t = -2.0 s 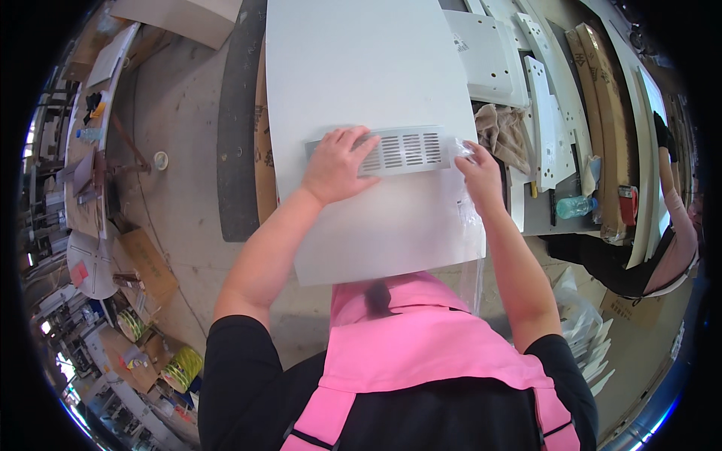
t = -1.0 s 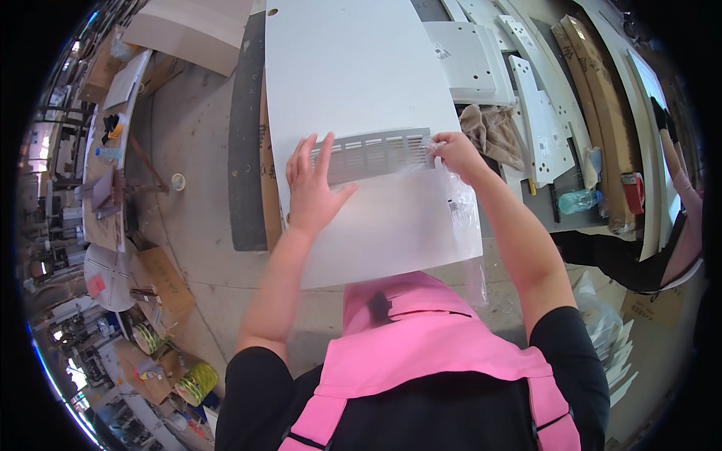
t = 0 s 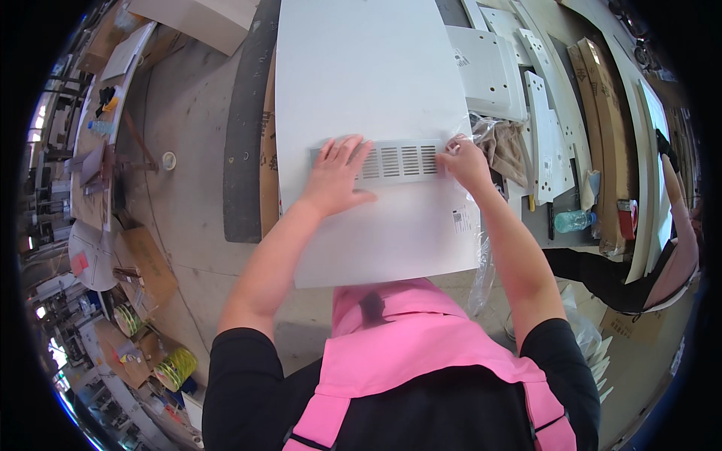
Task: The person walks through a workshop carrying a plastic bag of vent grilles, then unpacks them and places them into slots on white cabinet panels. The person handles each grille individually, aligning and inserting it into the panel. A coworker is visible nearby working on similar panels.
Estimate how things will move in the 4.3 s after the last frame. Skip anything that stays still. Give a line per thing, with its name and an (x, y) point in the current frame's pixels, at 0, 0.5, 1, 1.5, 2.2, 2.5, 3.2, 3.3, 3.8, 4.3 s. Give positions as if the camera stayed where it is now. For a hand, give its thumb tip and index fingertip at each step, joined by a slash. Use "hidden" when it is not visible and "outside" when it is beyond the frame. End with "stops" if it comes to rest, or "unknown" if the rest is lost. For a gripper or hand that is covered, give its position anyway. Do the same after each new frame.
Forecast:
silver slotted vent grille: (378, 161) (380, 163) (377, 164) (361, 163) (380, 141) (415, 180) (438, 240) (439, 245) (435, 277) (431, 266)
clear plastic wrapper: (481, 214) (444, 189) (461, 185) (434, 159) (441, 150) (492, 206) (495, 230) (502, 233) (529, 305) (533, 290)
left hand: (373, 187)/(368, 142) (366, 175)/(362, 138) (318, 108)/(319, 93) (294, 152)/(295, 140) (274, 130)/(286, 116) (320, 135)/(335, 97) (381, 203)/(390, 156) (379, 216)/(392, 161) (374, 274)/(398, 254) (376, 254)/(397, 233)
right hand: (441, 157)/(451, 150) (436, 174)/(432, 139) (435, 182)/(434, 139) (400, 180)/(379, 146) (402, 172)/(387, 127) (468, 193)/(396, 187) (450, 269)/(437, 242) (453, 271)/(437, 247) (448, 314)/(433, 291) (448, 299)/(430, 280)

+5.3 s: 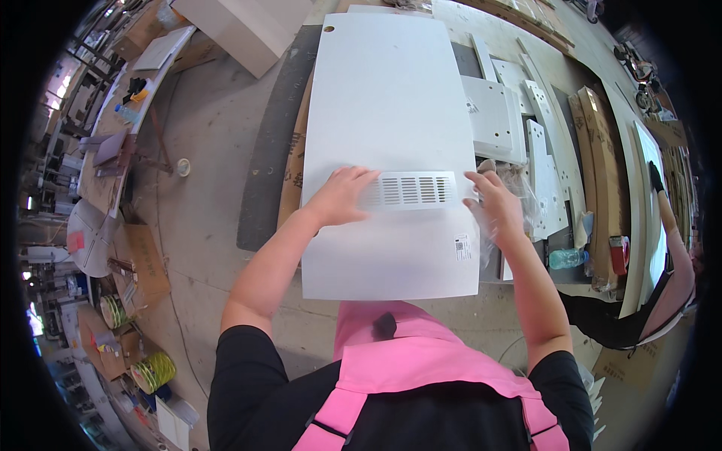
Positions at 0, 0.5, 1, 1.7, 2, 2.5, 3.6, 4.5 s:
clear plastic wrapper: (502, 209) (491, 231) (473, 218) (471, 215) (466, 223) (476, 214) (477, 219) (467, 219)
left hand: (366, 214)/(378, 173) (366, 208)/(377, 171) (355, 206)/(372, 175) (353, 207)/(366, 169) (355, 207)/(367, 168) (321, 170)/(323, 162) (333, 174)/(330, 173) (378, 209)/(390, 182)
right hand: (468, 201)/(469, 175) (460, 216)/(466, 193) (449, 210)/(454, 190) (450, 211)/(450, 192) (447, 207)/(448, 188) (452, 208)/(459, 181) (447, 205)/(447, 186) (441, 202)/(446, 180)

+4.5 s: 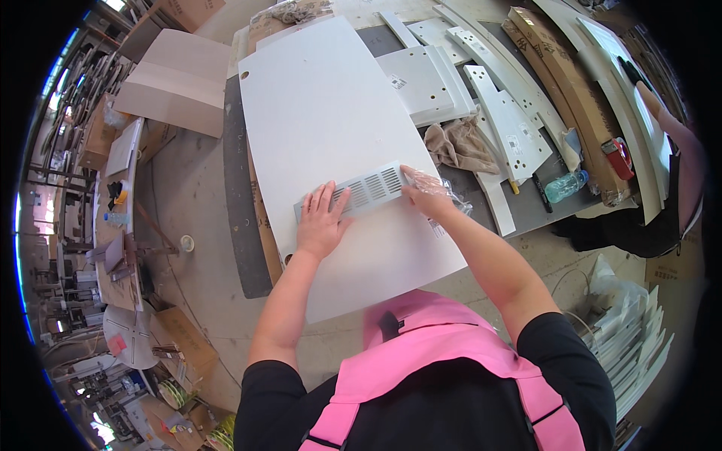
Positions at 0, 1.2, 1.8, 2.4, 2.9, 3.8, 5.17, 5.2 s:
silver slotted vent grille: (353, 195) (355, 185) (353, 186) (371, 182) (411, 230) (416, 229) (405, 225) (403, 222)
clear plastic wrapper: (440, 192) (465, 237) (450, 259) (450, 217) (477, 199) (477, 253) (494, 248) (494, 245)
left hand: (348, 219)/(347, 191) (335, 214)/(341, 180) (337, 210)/(342, 177) (353, 181)/(360, 184) (408, 195)/(420, 145) (407, 192)/(391, 152) (373, 161)/(380, 144) (370, 160)/(377, 144)
right hand: (406, 187)/(404, 163) (435, 225)/(435, 228) (437, 222)/(437, 227) (407, 200)/(400, 189) (429, 244)/(410, 232) (426, 247)/(409, 227) (406, 227)/(397, 218) (405, 225)/(396, 215)

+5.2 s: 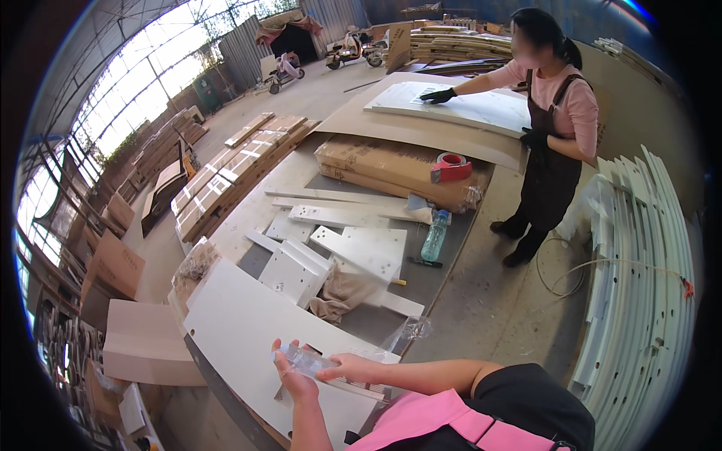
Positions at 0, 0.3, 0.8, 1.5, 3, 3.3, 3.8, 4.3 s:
silver slotted vent grille: (325, 371) (324, 382) (299, 361) (359, 331) (356, 333) (361, 323) (362, 305) (363, 322)
clear plastic wrapper: (397, 336) (391, 340) (369, 360) (390, 325) (379, 333) (391, 320) (382, 353) (382, 370)
left hand: (274, 352)/(277, 339) (259, 363)/(265, 350) (240, 382)/(236, 368) (330, 389)/(292, 368) (368, 349)/(332, 322) (358, 380)/(334, 350) (364, 372)/(329, 351) (362, 379)/(314, 349)
right hand: (318, 373)/(324, 370) (322, 371)/(319, 378) (347, 336)/(330, 341) (375, 299)/(359, 288) (359, 314)/(343, 300) (379, 280)/(352, 272) (355, 342)/(337, 309) (361, 353)/(334, 305)

